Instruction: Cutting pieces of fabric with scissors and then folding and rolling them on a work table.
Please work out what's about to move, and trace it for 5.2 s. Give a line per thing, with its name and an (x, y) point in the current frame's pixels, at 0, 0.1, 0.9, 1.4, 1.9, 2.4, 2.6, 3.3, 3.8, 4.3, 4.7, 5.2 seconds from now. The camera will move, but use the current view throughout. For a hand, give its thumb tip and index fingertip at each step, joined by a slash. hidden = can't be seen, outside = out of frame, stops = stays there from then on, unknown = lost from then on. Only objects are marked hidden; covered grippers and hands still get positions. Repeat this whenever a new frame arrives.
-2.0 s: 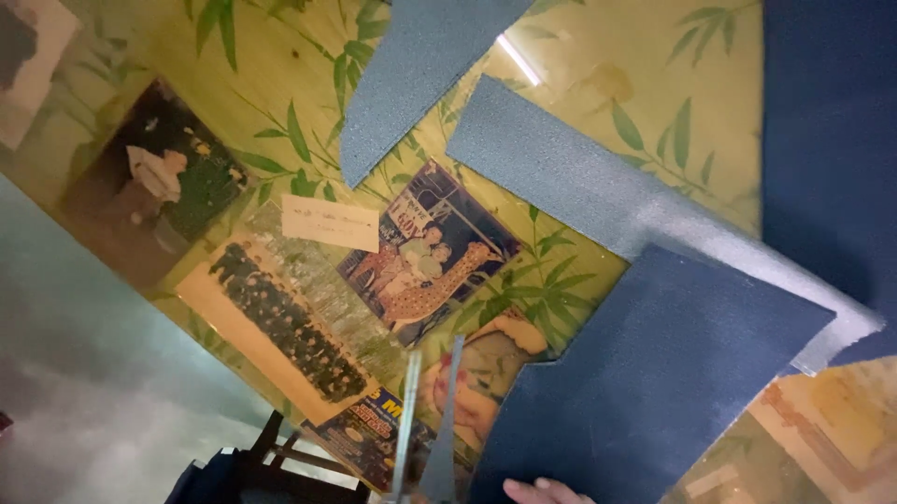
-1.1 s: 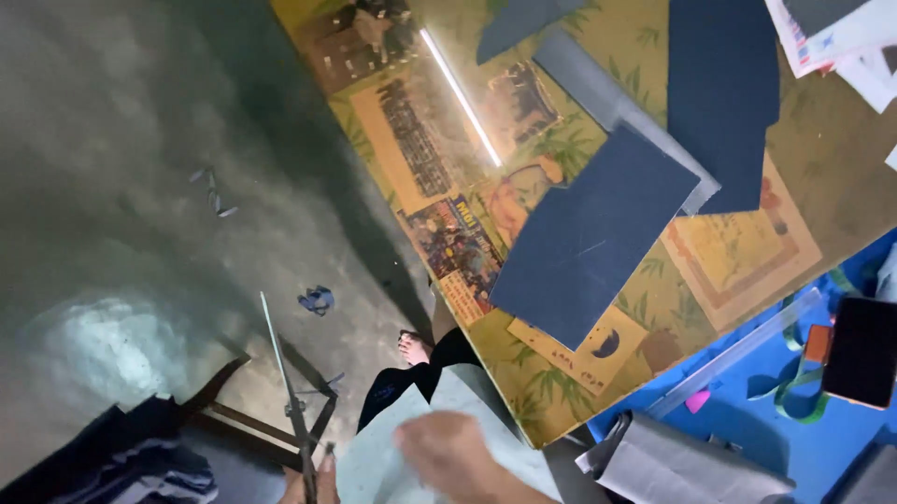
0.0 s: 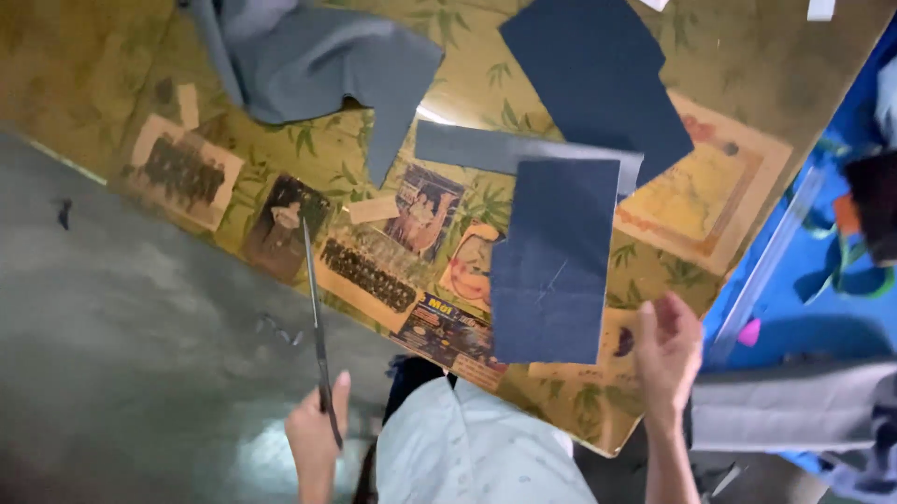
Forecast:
large metal scissors: (320, 343) (300, 295) (232, 101) (248, 93) stops
navy fabric panel with chalk mark: (556, 262) (556, 262) (556, 262) (547, 258) (558, 265) (522, 307) (524, 304) (506, 287) (498, 233) (424, 145) (427, 152) (427, 152)
grey notched fabric panel: hidden hidden hidden (542, 262) (554, 266) (510, 306) (509, 303) (515, 303) stops
pink tailor's chalk: (750, 333) (750, 333) (750, 333) (750, 333) (750, 333) (750, 333) (750, 333) (750, 333) (750, 333) (745, 331) (752, 350) (512, 348)
left hand: (345, 378)/(329, 417) (320, 331)/(298, 364) (246, 174)/(217, 159) (488, 158)/(489, 153) (560, 190)/(562, 187) (466, 271)/(457, 272) (480, 263)/(472, 261) (514, 355)/(540, 349) (471, 206)/(466, 214) (425, 204)/(424, 207) (423, 254)/(429, 257) (534, 338)/(535, 338)
right hand: (650, 310)/(665, 298) (663, 328)/(682, 318) (522, 438)/(520, 430) (541, 340)/(532, 355) (569, 346)/(576, 386) (596, 340)/(603, 346) (624, 351)/(640, 353) (702, 440)/(694, 435) (760, 331)/(789, 340) (748, 328)/(755, 334) (761, 350)/(748, 356) (520, 355)/(513, 352)

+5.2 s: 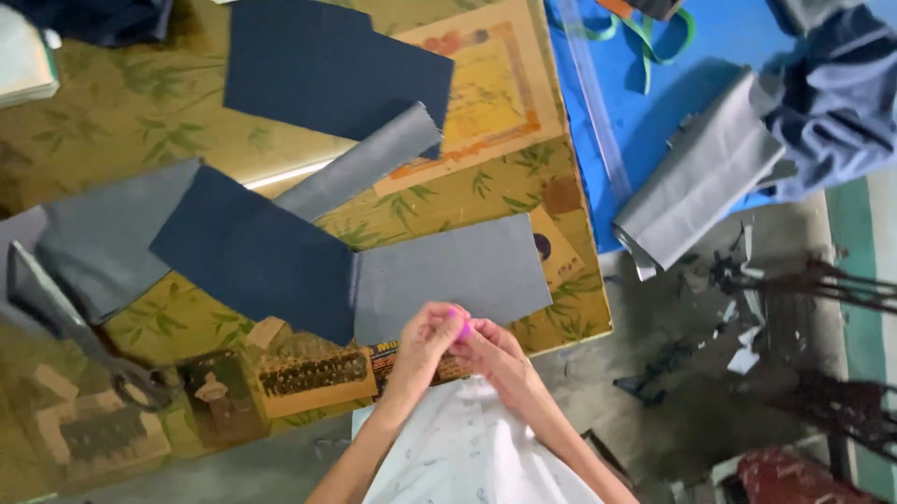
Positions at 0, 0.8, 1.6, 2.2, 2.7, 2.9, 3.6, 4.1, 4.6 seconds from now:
pink tailor's chalk: (461, 328) hidden (388, 277) hidden hidden hidden (342, 239) (303, 235) (303, 235)
large folded grey fabric bundle: (701, 171) (701, 171) (701, 171) (701, 171) (701, 171) (701, 171) (701, 171) (710, 162) (686, 143)
left hand: (459, 313)/(464, 308) (475, 296)/(470, 298) (389, 272)/(383, 271) (382, 332)/(378, 343) (498, 273)/(506, 270) (477, 286)/(474, 288) (344, 241)/(348, 232) (363, 260)/(366, 271) (377, 282)/(356, 296)
right hand: (469, 328)/(464, 330) (520, 268)/(544, 258) (491, 240)/(497, 203) (546, 290)/(520, 282) (530, 279)/(529, 259) (531, 277)/(531, 258) (556, 269)/(559, 254) (723, 198)/(709, 215) (632, 120)/(633, 133)

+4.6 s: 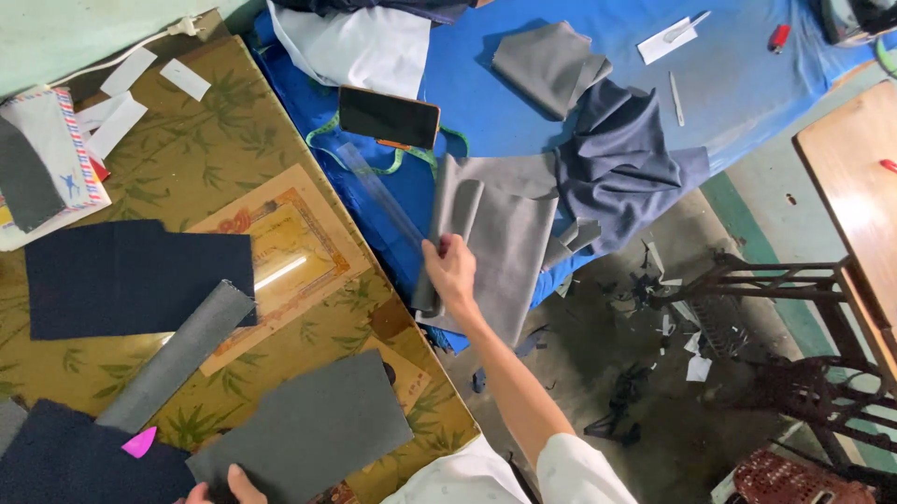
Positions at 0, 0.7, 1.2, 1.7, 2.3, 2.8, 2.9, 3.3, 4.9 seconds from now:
grey notched fabric panel: (308, 431) (354, 408) (494, 313) (473, 258) hidden hidden hidden hidden hidden
long grey fabric strip: (177, 358) (177, 358) (177, 358) (177, 358) (177, 358) (177, 358) (177, 358) (190, 341) (127, 476)
large folded grey fabric bundle: (491, 245) (484, 249) (487, 251) (487, 245) (509, 236) (507, 245) (509, 246) (503, 247) (214, 281)
left hand: (234, 461)/(213, 485) (324, 436)/(304, 447) (478, 316)/(480, 305) (426, 236)/(408, 222) (489, 301)/(489, 303) (217, 428)/(212, 409) (176, 425)/(173, 410) (166, 354)/(161, 356) (111, 500)/(107, 477)
right hand: (430, 242)/(440, 250) (468, 345)/(462, 348) (532, 317)/(540, 307) (529, 289)/(534, 293) (518, 268)/(543, 300) (504, 250)/(541, 263) (503, 241)/(542, 255) (515, 245)/(552, 237) (208, 284)/(221, 284)

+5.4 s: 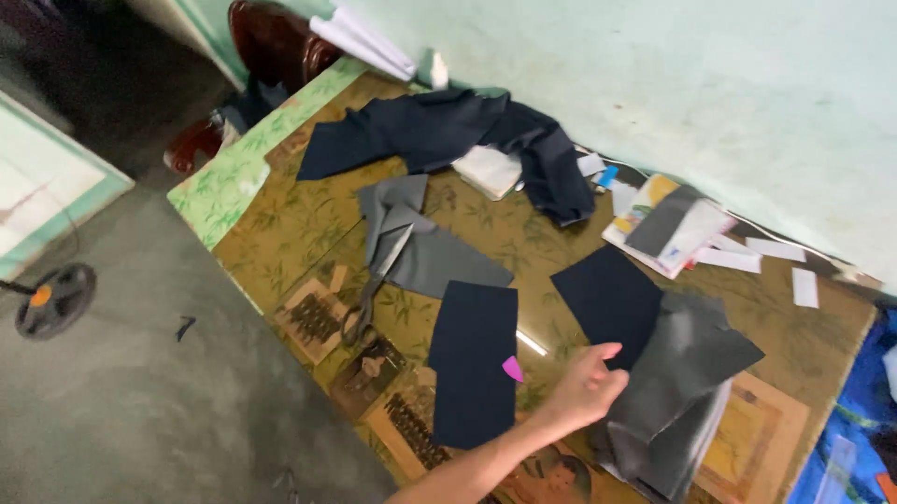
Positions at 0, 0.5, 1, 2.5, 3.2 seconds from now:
large metal scissors: (374, 284) (384, 268) (333, 229) (303, 209) (303, 209)
navy fabric panel with chalk mark: (475, 364) (475, 364) (467, 357) (526, 249) (526, 249)
pink tailor's chalk: (513, 368) (513, 368) (513, 374) (574, 296) (574, 296)
irregular grey fabric remnant: (421, 245) (421, 245) (421, 245) (390, 222) (440, 282)
left hand: (616, 372)/(617, 351) (388, 270)/(376, 258) (335, 226)/(328, 216) (400, 244)/(396, 246) (388, 288)/(409, 294)

